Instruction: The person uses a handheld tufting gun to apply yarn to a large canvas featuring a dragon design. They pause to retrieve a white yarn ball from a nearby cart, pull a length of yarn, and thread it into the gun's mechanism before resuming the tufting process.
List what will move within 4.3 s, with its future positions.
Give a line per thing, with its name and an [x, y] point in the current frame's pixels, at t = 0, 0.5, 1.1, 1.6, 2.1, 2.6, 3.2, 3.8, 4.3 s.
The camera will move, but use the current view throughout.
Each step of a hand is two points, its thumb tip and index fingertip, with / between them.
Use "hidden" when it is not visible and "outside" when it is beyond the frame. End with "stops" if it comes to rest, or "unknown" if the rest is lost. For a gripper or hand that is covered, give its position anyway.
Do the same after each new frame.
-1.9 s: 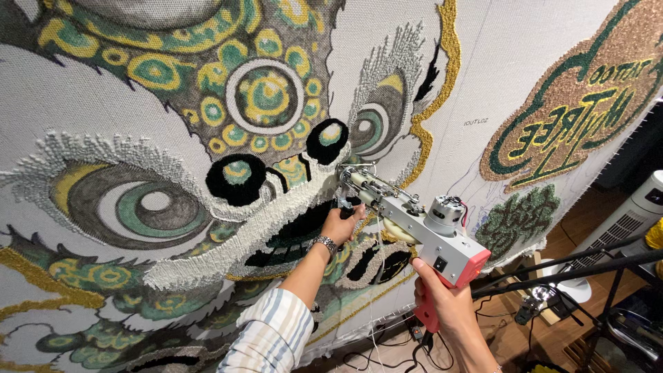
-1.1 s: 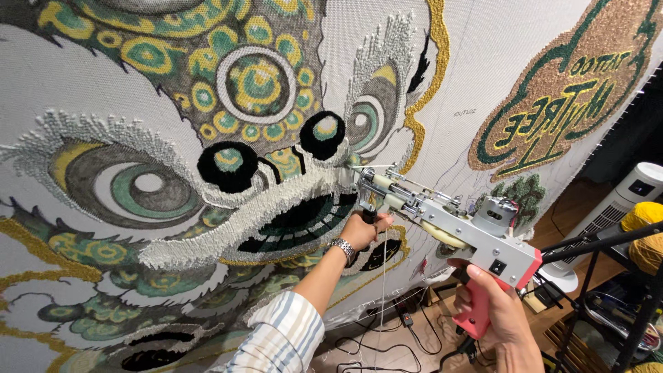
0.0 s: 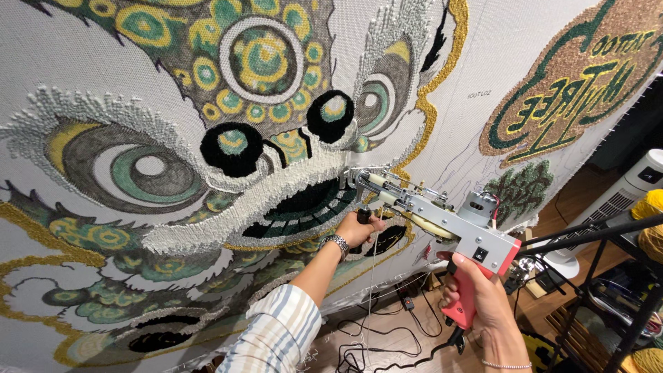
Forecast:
silver and pink tufting gun: [455, 227] [444, 220] [410, 214] [413, 210] [417, 208] [431, 215] [481, 221] [459, 227] [454, 223]
left hand: [383, 223]/[380, 226] [377, 217]/[371, 222] [355, 191]/[355, 195] [357, 184]/[353, 193] [357, 181]/[355, 189] [375, 193]/[368, 181] [399, 203]/[393, 206] [386, 221]/[386, 223] [383, 219]/[383, 224]
right hand: [456, 257]/[451, 259] [441, 247]/[442, 253] [400, 238]/[403, 243] [401, 233]/[404, 241] [404, 233]/[407, 243] [423, 243]/[424, 243] [489, 262]/[470, 255] [461, 259]/[454, 262] [456, 256]/[446, 258]

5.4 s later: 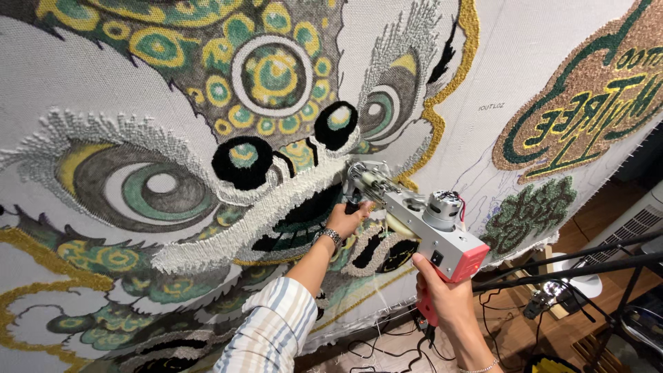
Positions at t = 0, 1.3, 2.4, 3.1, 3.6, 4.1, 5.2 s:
silver and pink tufting gun: [426, 232] [470, 228] [474, 243] [448, 230] [429, 230] [433, 225] [469, 226]
left hand: [369, 204]/[360, 212] [394, 211]/[395, 210] [395, 238]/[396, 241] [381, 228]/[381, 230] [371, 208]/[372, 211] [373, 199]/[374, 205] [398, 214]/[398, 215]
right hand: [417, 258]/[421, 267] [473, 267]/[460, 265] [479, 275]/[461, 278] [447, 260]/[446, 265] [419, 254]/[421, 262] [425, 251]/[424, 259] [475, 263]/[465, 265]

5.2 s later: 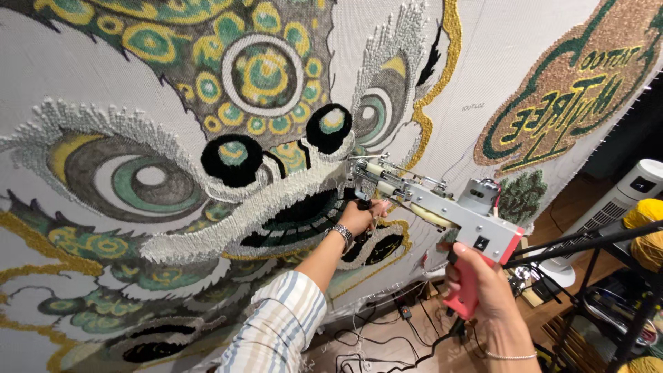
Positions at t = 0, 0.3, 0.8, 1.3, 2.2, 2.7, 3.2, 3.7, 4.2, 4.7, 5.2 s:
silver and pink tufting gun: [454, 213] [480, 219] [464, 231] [452, 227] [409, 220] [410, 215] [414, 209] [431, 216] [478, 221] [464, 233] [452, 229]
left hand: [387, 204]/[387, 205] [397, 214]/[394, 216] [380, 229]/[385, 231] [378, 229]/[380, 232] [357, 199]/[356, 203] [359, 191]/[357, 196] [360, 183]/[358, 186] [376, 196]/[367, 185] [399, 209]/[394, 213] [392, 222]/[390, 230] [378, 226]/[381, 228]
right hand: [458, 247]/[449, 249] [491, 258]/[475, 255] [469, 265]/[458, 264] [456, 257]/[448, 258] [400, 243]/[404, 251] [402, 237]/[406, 244] [405, 232]/[409, 238] [427, 241]/[427, 243] [489, 256]/[474, 249] [470, 264]/[459, 267] [455, 254]/[439, 259]

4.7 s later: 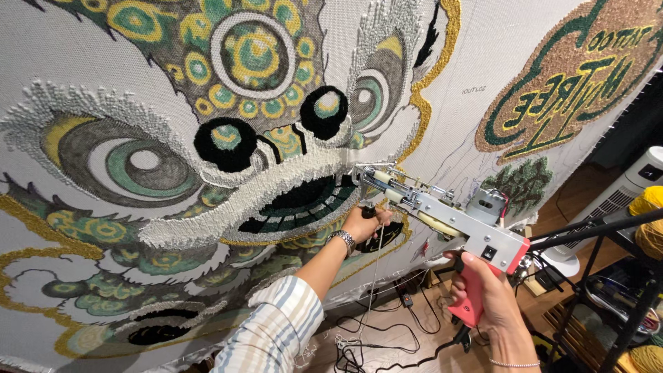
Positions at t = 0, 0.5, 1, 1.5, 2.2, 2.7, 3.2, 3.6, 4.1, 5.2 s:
silver and pink tufting gun: [462, 224] [451, 220] [422, 209] [408, 209] [410, 203] [412, 199] [420, 198] [456, 199] [490, 203] [459, 216]
left hand: [390, 213]/[388, 221] [376, 217]/[379, 219] [368, 198]/[366, 203] [357, 189]/[357, 193] [357, 180]/[357, 187] [359, 175]/[355, 184] [363, 176]/[362, 176] [385, 188]/[383, 185] [406, 194]/[402, 195] [382, 215]/[385, 219]
right hand: [467, 256]/[457, 259] [452, 246]/[435, 251] [414, 234]/[418, 240] [398, 229]/[402, 237] [400, 224]/[399, 231] [403, 221]/[405, 230] [412, 222]/[410, 226] [458, 231]/[443, 234] [502, 241]/[472, 238] [463, 245]/[444, 249]

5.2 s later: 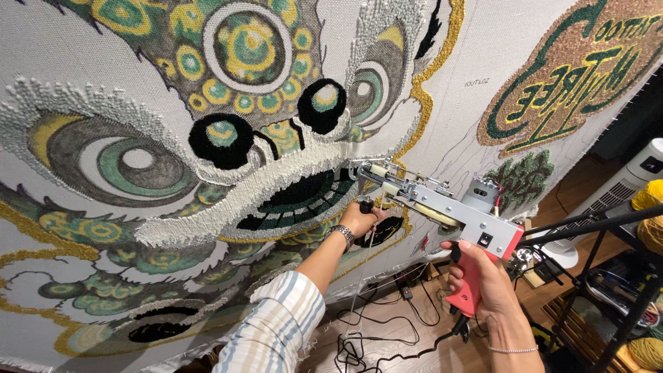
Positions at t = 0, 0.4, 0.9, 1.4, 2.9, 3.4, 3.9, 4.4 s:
silver and pink tufting gun: [459, 213] [471, 217] [463, 213] [458, 208] [414, 200] [414, 197] [420, 196] [464, 204]
left hand: [382, 212]/[384, 216] [387, 222]/[391, 221] [384, 214]/[382, 217] [377, 213]/[380, 216] [354, 178]/[351, 183] [354, 174]/[354, 174] [359, 172]/[348, 185] [389, 188]/[389, 186]
right hand: [464, 243]/[444, 247] [480, 249]/[456, 252] [470, 243]/[449, 248] [464, 237]/[444, 242] [404, 223]/[404, 231] [404, 221]/[405, 229] [412, 220]/[408, 227] [470, 238]/[455, 237]

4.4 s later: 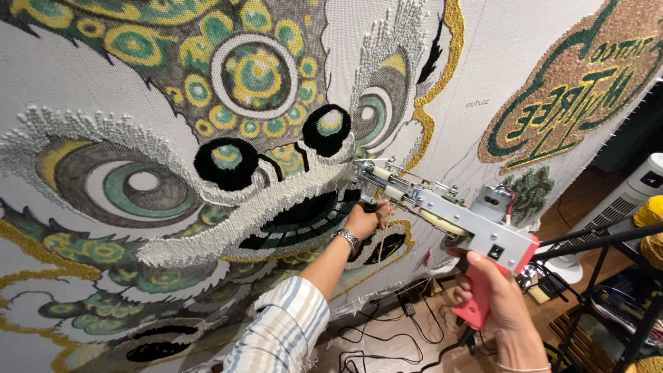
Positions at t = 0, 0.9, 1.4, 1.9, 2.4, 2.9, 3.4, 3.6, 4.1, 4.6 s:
silver and pink tufting gun: [466, 222] [466, 237] [460, 229] [433, 221] [412, 218] [418, 213] [427, 216] [441, 217] [488, 227] [472, 235]
left hand: [391, 205]/[391, 203] [389, 229]/[387, 234] [380, 229]/[381, 232] [374, 209]/[371, 212] [361, 193]/[357, 200] [365, 187]/[362, 194] [371, 187]/[364, 197] [380, 197]/[371, 185] [405, 213]/[398, 217] [394, 222]/[394, 228]
right hand: [473, 257]/[458, 255] [473, 269]/[452, 271] [464, 259]/[444, 264] [431, 248]/[428, 251] [405, 240]/[409, 249] [412, 236]/[416, 242] [420, 238]/[423, 244] [441, 246]/[436, 243] [502, 267]/[476, 261] [482, 269]/[469, 270]

